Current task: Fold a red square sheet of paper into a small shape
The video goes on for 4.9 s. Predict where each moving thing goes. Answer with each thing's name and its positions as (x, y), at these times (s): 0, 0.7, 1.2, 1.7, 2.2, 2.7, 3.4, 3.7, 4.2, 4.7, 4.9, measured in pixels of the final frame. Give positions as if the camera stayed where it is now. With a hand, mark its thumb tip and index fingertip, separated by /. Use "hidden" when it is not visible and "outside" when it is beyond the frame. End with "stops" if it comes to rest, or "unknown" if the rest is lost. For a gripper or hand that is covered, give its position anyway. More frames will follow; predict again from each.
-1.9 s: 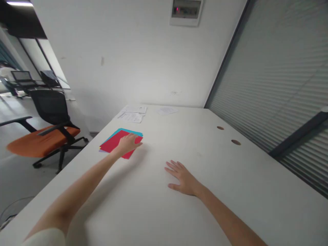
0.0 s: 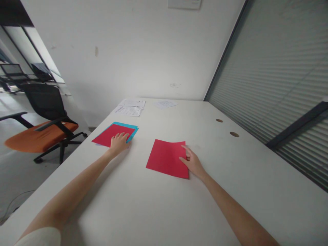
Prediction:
red square sheet of paper: (168, 159) (170, 159) (168, 156) (164, 146) (167, 148) (167, 156) (166, 156) (165, 154) (169, 156) stops
left hand: (131, 141)/(131, 136) (166, 175)/(171, 160) (156, 165)/(165, 158) (155, 144)/(157, 147) (157, 149)/(158, 153) (152, 152)/(152, 139) (157, 167)/(161, 164) (159, 165)/(160, 161) (156, 161)/(158, 152) (158, 159)/(157, 155) (158, 159)/(156, 158)
right hand: (179, 157)/(180, 146) (182, 153)/(178, 154) (185, 166)/(177, 157) (185, 151)/(180, 146) (185, 151)/(188, 141) (183, 158)/(180, 154) (179, 162)/(178, 155) (176, 165)/(173, 166) (182, 156)/(182, 160) (180, 154)/(181, 158) (179, 152)/(180, 157)

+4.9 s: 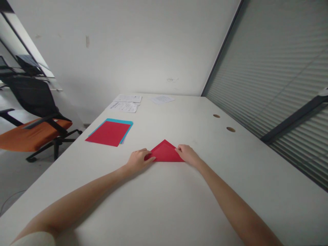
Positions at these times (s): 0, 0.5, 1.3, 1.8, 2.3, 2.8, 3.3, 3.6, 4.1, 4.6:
red square sheet of paper: (165, 153) (162, 151) (162, 152) (163, 147) (169, 120) (157, 124) (155, 119) (155, 122) (164, 135) (166, 135)
left hand: (154, 157)/(152, 156) (152, 155)/(148, 156) (153, 157)/(150, 153) (151, 156)/(150, 145) (148, 121)/(146, 116) (141, 119)/(139, 120) (142, 121)/(139, 115) (145, 122)/(142, 117) (157, 130)/(154, 127) (147, 123)/(146, 122)
right hand: (176, 149)/(178, 154) (173, 147)/(175, 150) (169, 151)/(176, 149) (171, 147)/(174, 149) (181, 124)/(180, 130) (169, 146)/(169, 124) (169, 138)/(168, 140) (168, 137)/(170, 142) (170, 128)/(170, 127) (172, 127)/(173, 126)

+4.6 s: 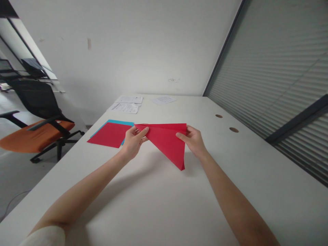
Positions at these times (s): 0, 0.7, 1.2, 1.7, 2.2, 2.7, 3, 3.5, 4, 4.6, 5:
red square sheet of paper: (169, 140) (164, 136) (168, 137) (170, 140) (176, 126) stops
left hand: (149, 128)/(148, 126) (151, 129)/(148, 127) (149, 128)/(148, 129) (148, 128)/(146, 130) (146, 115)/(145, 115) (146, 117)/(144, 120) stops
right hand: (176, 132)/(176, 130) (172, 134)/(173, 131) (177, 131)/(179, 136) (181, 129)/(184, 138) (187, 114)/(188, 116) stops

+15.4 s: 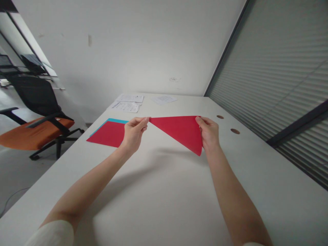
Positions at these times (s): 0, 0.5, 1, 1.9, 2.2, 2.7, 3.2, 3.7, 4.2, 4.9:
red square sheet of paper: (183, 130) (183, 129) (183, 131) (169, 148) stops
left hand: (150, 119)/(146, 122) (151, 120)/(146, 123) (149, 119)/(143, 125) (166, 134)/(166, 136) stops
right hand: (195, 116)/(196, 119) (195, 116)/(195, 118) (194, 116)/(195, 118) (170, 131)/(170, 132) stops

